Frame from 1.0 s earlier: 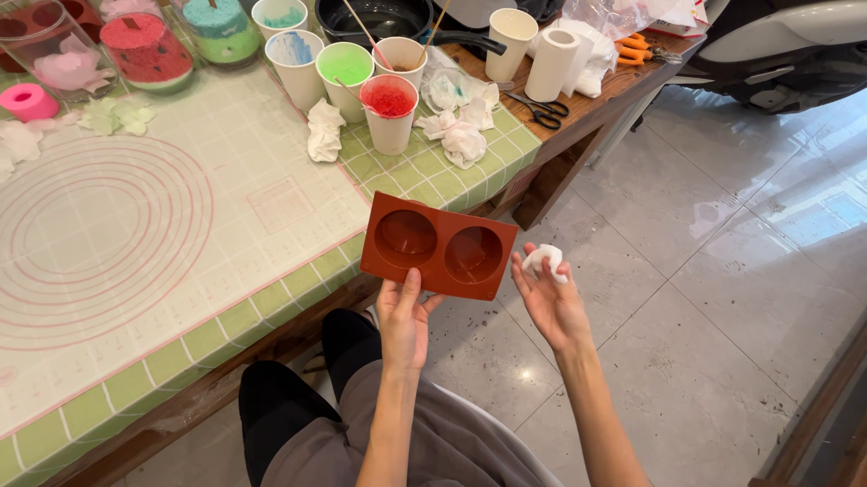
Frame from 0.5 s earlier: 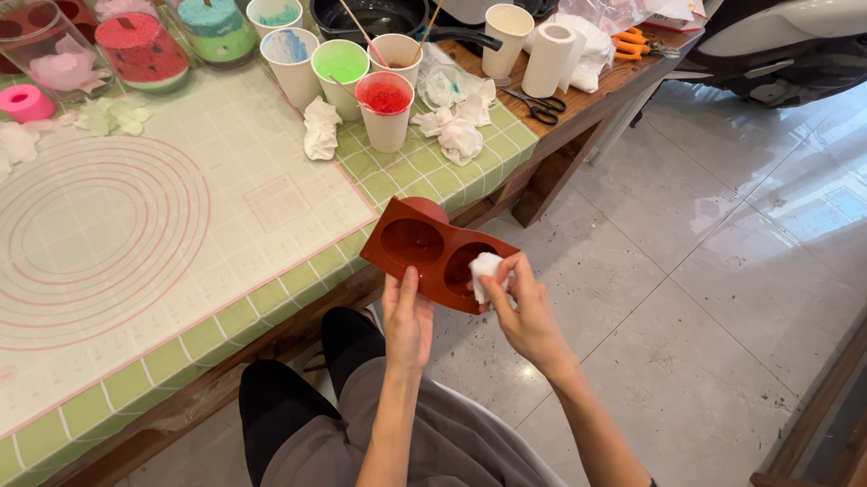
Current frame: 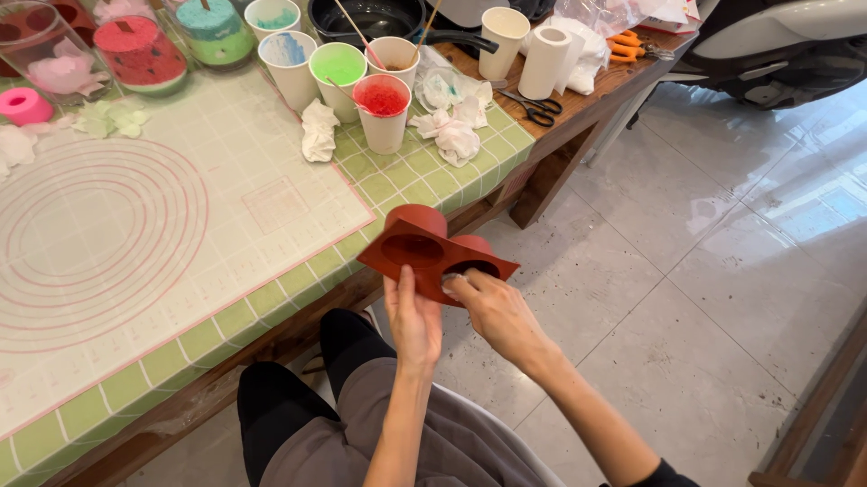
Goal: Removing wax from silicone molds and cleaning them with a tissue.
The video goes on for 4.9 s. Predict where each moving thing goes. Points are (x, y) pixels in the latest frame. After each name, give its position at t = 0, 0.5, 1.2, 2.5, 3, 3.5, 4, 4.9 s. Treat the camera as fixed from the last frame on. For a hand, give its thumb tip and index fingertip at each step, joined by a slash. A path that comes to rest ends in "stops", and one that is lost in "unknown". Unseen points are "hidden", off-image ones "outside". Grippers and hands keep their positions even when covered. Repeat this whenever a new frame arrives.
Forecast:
red-brown two-cavity silicone mold: (438, 258) (419, 253) (457, 257) outside outside outside stops
small white tissue wad: (451, 283) (470, 306) (457, 296) (286, 233) (211, 196) (142, 164) (133, 123) hidden
left hand: (405, 270)/(403, 246) (393, 265)/(390, 242) (426, 271)/(428, 257) outside outside outside outside (512, 114)/(525, 87)
right hand: (466, 297)/(451, 282) (472, 313)/(468, 304) (459, 312)/(457, 296) (284, 238)/(280, 226) (212, 205)/(208, 197) (141, 172)/(146, 165) (129, 123)/(136, 119) (533, 142)/(515, 135)

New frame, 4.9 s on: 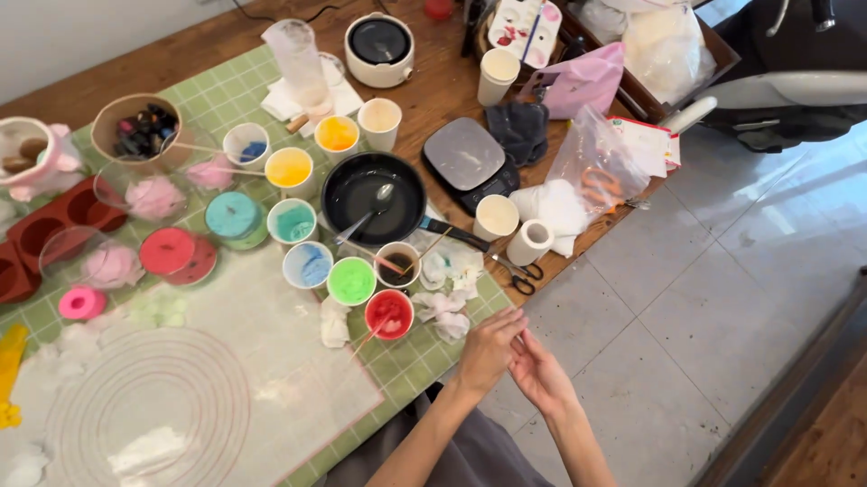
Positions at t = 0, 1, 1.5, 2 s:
crumpled pink-stained white tissue: (443, 317) (443, 317) (445, 305) (459, 289)
left hand: (512, 341)/(523, 317) (459, 357)/(459, 345) (431, 375)/(429, 365) (425, 377)/(421, 377)
right hand: (531, 333)/(516, 320) (483, 287)/(489, 265) (445, 322)/(445, 302) (460, 297)/(463, 284)

